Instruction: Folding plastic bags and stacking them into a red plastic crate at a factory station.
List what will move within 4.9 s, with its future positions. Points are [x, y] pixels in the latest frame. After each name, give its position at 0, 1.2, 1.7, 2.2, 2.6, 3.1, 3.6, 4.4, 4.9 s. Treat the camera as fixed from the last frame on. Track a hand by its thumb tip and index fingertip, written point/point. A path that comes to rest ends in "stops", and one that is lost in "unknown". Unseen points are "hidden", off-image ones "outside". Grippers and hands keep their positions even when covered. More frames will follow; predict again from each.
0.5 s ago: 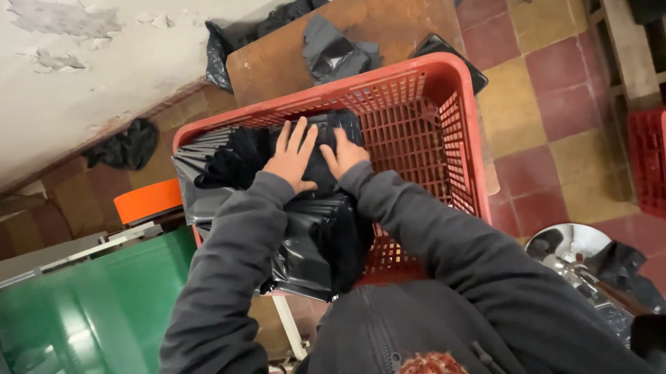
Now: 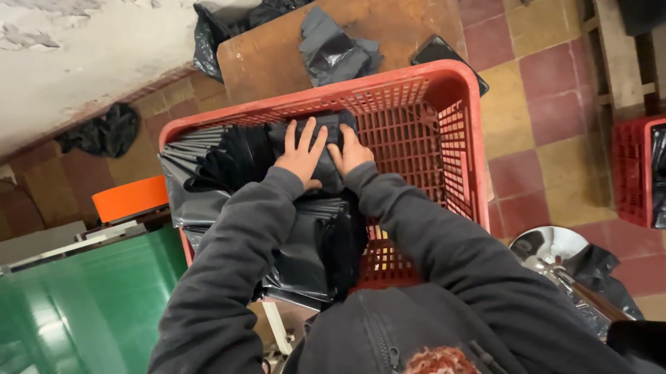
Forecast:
bundle of folded black plastic bags: [310, 249] [313, 265] [323, 219] [345, 177] [346, 270] [327, 259] [326, 264] [333, 263] [340, 256]
left hand: [318, 186]/[325, 130] [343, 327]/[315, 269] [303, 273]/[292, 243] [309, 170]/[290, 160] [293, 273]/[284, 255] [311, 261]/[291, 241] [293, 268]/[283, 263] [295, 257]/[290, 240] [300, 279]/[286, 256]
right hand: [329, 146]/[342, 124] [353, 259]/[349, 218] [347, 241]/[354, 205] [364, 211]/[366, 182] [372, 270]/[370, 238] [321, 279]/[323, 242] [322, 279]/[323, 250] [350, 268]/[342, 246] [358, 279]/[370, 221]

